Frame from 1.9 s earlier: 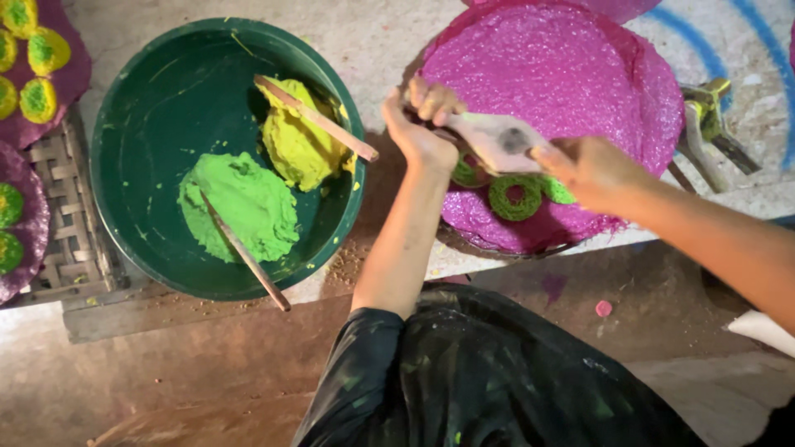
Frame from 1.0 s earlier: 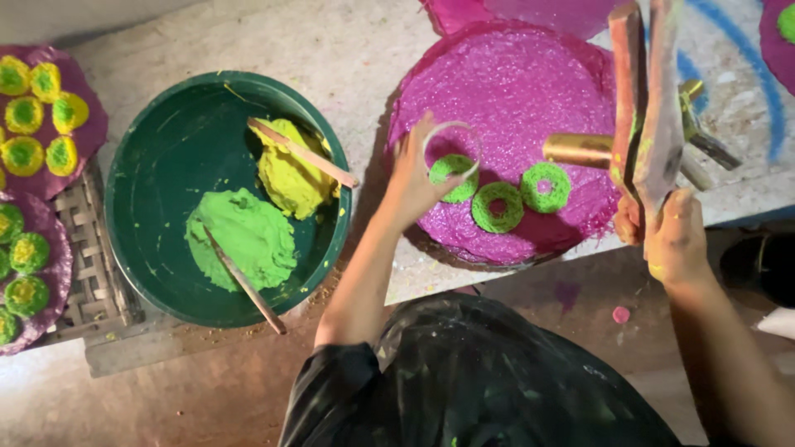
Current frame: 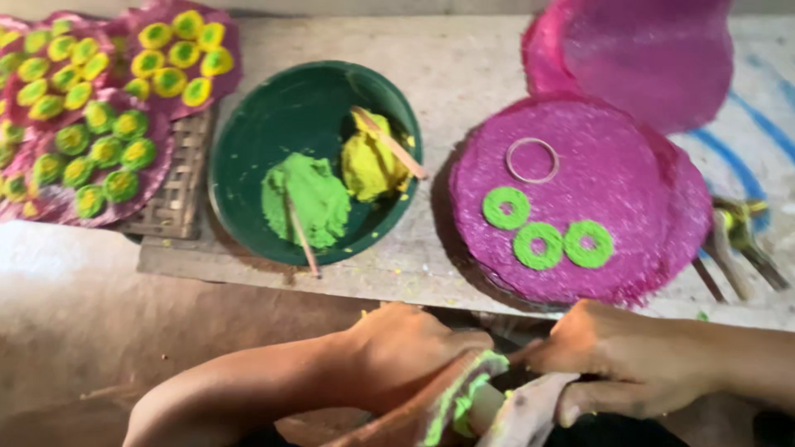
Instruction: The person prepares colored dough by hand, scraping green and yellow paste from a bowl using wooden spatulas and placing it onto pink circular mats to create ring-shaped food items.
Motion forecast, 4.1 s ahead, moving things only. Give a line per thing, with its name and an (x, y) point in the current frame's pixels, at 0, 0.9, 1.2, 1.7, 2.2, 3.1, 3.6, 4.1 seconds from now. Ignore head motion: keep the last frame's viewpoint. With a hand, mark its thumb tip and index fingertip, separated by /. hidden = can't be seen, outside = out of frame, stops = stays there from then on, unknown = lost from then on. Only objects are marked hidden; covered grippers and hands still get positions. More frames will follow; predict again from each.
wooden dough press with brass nozzle: (484, 404) (200, 175) (193, 177) (175, 171) (184, 185) (186, 177) (230, 188) (234, 187)
dark wooden spatula: (301, 233) (301, 233) (301, 233) (301, 233) (267, 169) (284, 197) (227, 161) (224, 149)
left hand: (459, 387)/(479, 361) (232, 212)/(224, 198) (212, 198)/(202, 186) (202, 178)/(185, 167) (211, 190)/(190, 176) (212, 182)/(176, 152) (246, 204)/(232, 170) (253, 204)/(249, 172)
right hand: (563, 422)/(568, 397) (267, 175)/(222, 157) (247, 160)/(212, 153) (302, 208)/(291, 199) (312, 181)/(312, 178) (302, 211)/(305, 202) (217, 197)/(221, 194) (214, 188)/(218, 183)

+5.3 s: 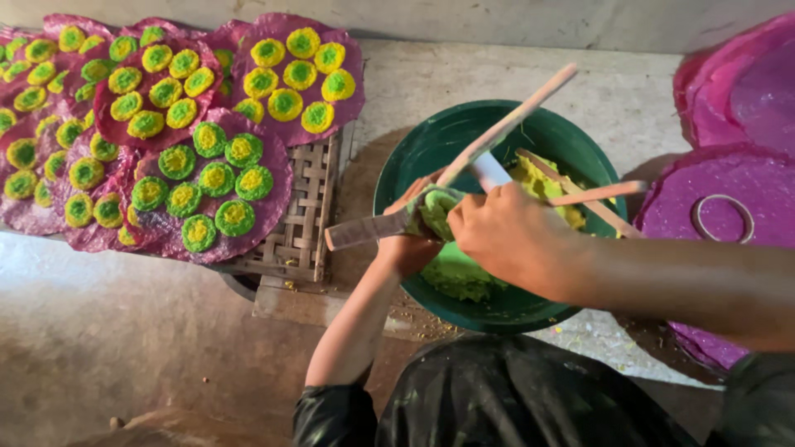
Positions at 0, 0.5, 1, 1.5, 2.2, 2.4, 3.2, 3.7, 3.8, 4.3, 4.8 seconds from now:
wooden dough press with brass nozzle: (437, 202) (406, 166) (412, 160) (445, 180) (659, 339) (726, 340) outside outside outside outside (766, 253)
thin ring mold: (722, 220) (722, 220) (722, 220) (722, 220) (722, 220) (722, 220) (722, 220) (722, 220) (722, 220) (698, 253) (696, 254)
dark wooden spatula: (559, 200) (479, 216) (476, 214) (467, 258) stops
round pink mat: (723, 242) (723, 242) (723, 242) (723, 242) (723, 242) (723, 242) (739, 257) (724, 258) (730, 252) (756, 246) (756, 246)
left hand: (450, 216)/(445, 175) (420, 178)/(395, 140) (422, 170)/(388, 130) (443, 232)/(457, 200) (652, 356)/(652, 330) (729, 370)/(739, 345) (685, 224)/(672, 188) (636, 269)/(606, 222) (645, 275)/(635, 221) (672, 287)/(684, 256) (670, 162)/(699, 172)
right hand: (483, 221)/(483, 213) (477, 230)/(461, 195) (475, 225)/(465, 198) (516, 183)/(508, 132) (724, 371)/(727, 335) outside outside outside outside outside/(769, 343) outside/(777, 334)

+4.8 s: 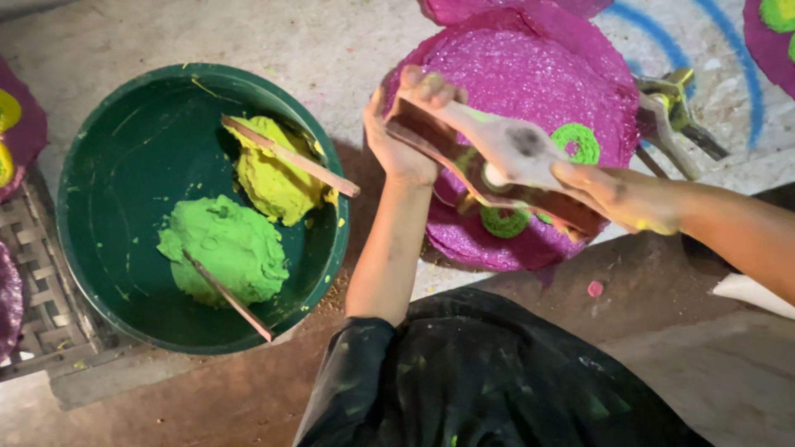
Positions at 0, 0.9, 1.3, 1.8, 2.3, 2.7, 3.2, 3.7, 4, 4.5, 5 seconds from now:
wooden dough press with brass nozzle: (509, 155) (475, 130) (521, 147) (694, 135) (689, 162) (664, 153) (545, 129) (663, 142) (667, 138) (589, 152) (488, 152)
thin ring mold: (463, 171) (465, 172) (465, 172) (481, 169) (465, 136) (474, 156) (498, 197) stops
round pink mat: (515, 130) (515, 130) (515, 130) (515, 130) (525, 154) (523, 143) (523, 143) (509, 149) (520, 137) stops
left hand: (371, 91)/(407, 90) (358, 71)/(381, 79) (410, 105)/(437, 94) (482, 198)/(462, 122) (435, 170)/(399, 123) (455, 191)/(469, 168) (442, 97)/(438, 58) (419, 176)/(424, 170) (432, 180)/(443, 170) (413, 157)/(402, 113) (340, 93)/(381, 110)
right hand: (555, 169)/(557, 223) (510, 150)/(514, 175) (573, 160)/(593, 196) (770, 181)/(664, 195) (755, 215)/(644, 213) (729, 196)/(629, 207) (605, 143)/(582, 188) (727, 163)/(633, 184) (736, 175)/(638, 194) (654, 181)/(580, 166) (527, 161)/(551, 204)

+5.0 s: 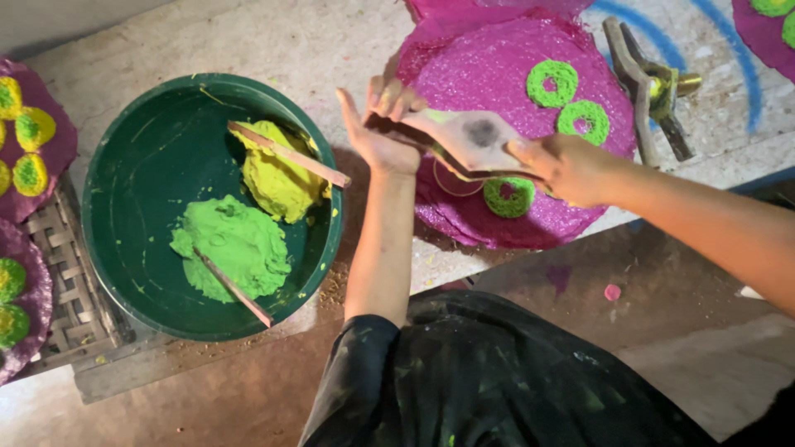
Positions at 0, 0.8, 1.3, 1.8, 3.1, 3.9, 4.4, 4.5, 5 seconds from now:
wooden dough press with brass nozzle: (475, 139) (454, 138) (589, 95) (736, 142) (524, 396) (66, 295) (100, 287) (98, 291) (76, 279)
thin ring mold: (458, 171) (458, 171) (458, 171) (511, 135) (564, 98) stops
dark wooden spatula: (234, 287) (234, 287) (234, 287) (234, 287) (234, 287) (269, 293) (203, 219) (199, 247) (234, 282)
left hand: (336, 90)/(373, 103) (327, 87)/(360, 108) (458, 156)/(441, 108) (498, 173)/(482, 96) (466, 353)/(471, 324) (108, 285)/(55, 273) (132, 274)/(90, 263) (128, 276)/(81, 264) (108, 271)/(55, 262)
right hand: (512, 146)/(540, 188) (492, 149)/(497, 157) (632, 123)/(620, 158) (778, 196)/(692, 218) (637, 402)/(592, 360) (264, 274)/(272, 253) (242, 216)/(246, 214) (229, 236)/(247, 231) (266, 275)/(253, 263)

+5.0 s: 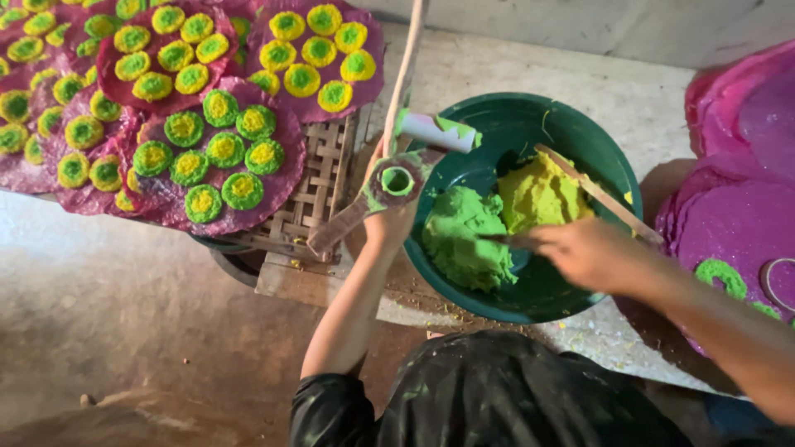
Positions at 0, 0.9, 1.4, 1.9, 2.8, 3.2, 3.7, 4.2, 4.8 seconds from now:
wooden dough press with brass nozzle: (397, 168) (406, 180) (459, 197) (449, 193) (415, 189) (447, 199) (427, 191) (402, 148) (358, 130)
dark wooden spatula: (528, 241) (584, 180) (575, 199) (581, 205) (584, 175) (565, 203) (586, 199) (480, 233) (499, 258)
left hand: (422, 176)/(397, 147) (421, 201)/(419, 188) (480, 221)/(471, 176) (459, 204)/(451, 165) (438, 206)/(430, 168) (465, 216)/(455, 164) (442, 195)/(438, 163) (419, 167)/(387, 124) (387, 152)/(379, 138)
right hand: (542, 251)/(522, 236) (560, 201)/(534, 186) (522, 217)/(504, 204) (514, 214)/(493, 200) (580, 200)/(526, 182) (502, 220)/(493, 211) (519, 208)/(497, 200) (486, 243)/(469, 211) (490, 263)/(472, 242)

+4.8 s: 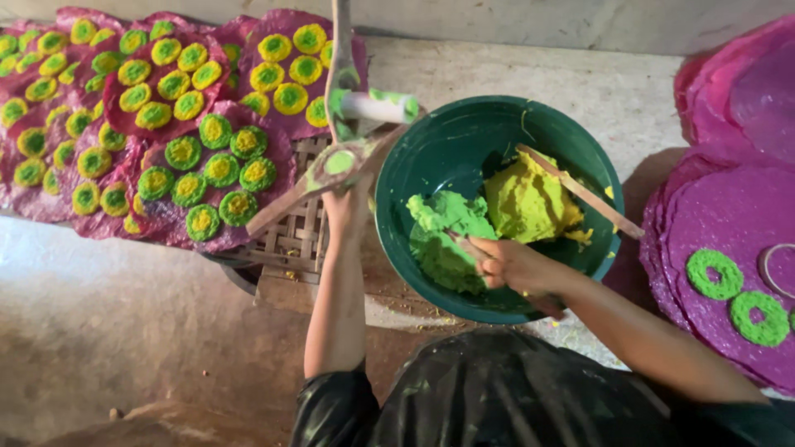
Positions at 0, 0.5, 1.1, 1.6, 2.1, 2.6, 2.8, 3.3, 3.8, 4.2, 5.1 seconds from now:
wooden dough press with brass nozzle: (340, 147) (556, 254) (746, 290) outside outside outside outside outside outside outside (757, 213)
thin ring mold: (781, 269) (781, 269) (781, 269) (781, 269) (781, 269) (781, 269) (781, 269) (781, 269) outside outside (725, 231)
dark wooden spatula: (491, 263) (507, 230) stops
left hand: (371, 166)/(362, 153) (508, 296)/(518, 253) (703, 340)/(726, 293) outside (737, 157)/(756, 162) (713, 164)/(730, 172) (718, 151)/(739, 161) (731, 165)/(755, 173) (759, 293)/(782, 230) (722, 253)/(735, 183) (654, 135)/(682, 158)
right hand: (482, 268)/(463, 248) (664, 239)/(671, 149) outside outside outside outside outside outside outside outside (788, 229)/outside

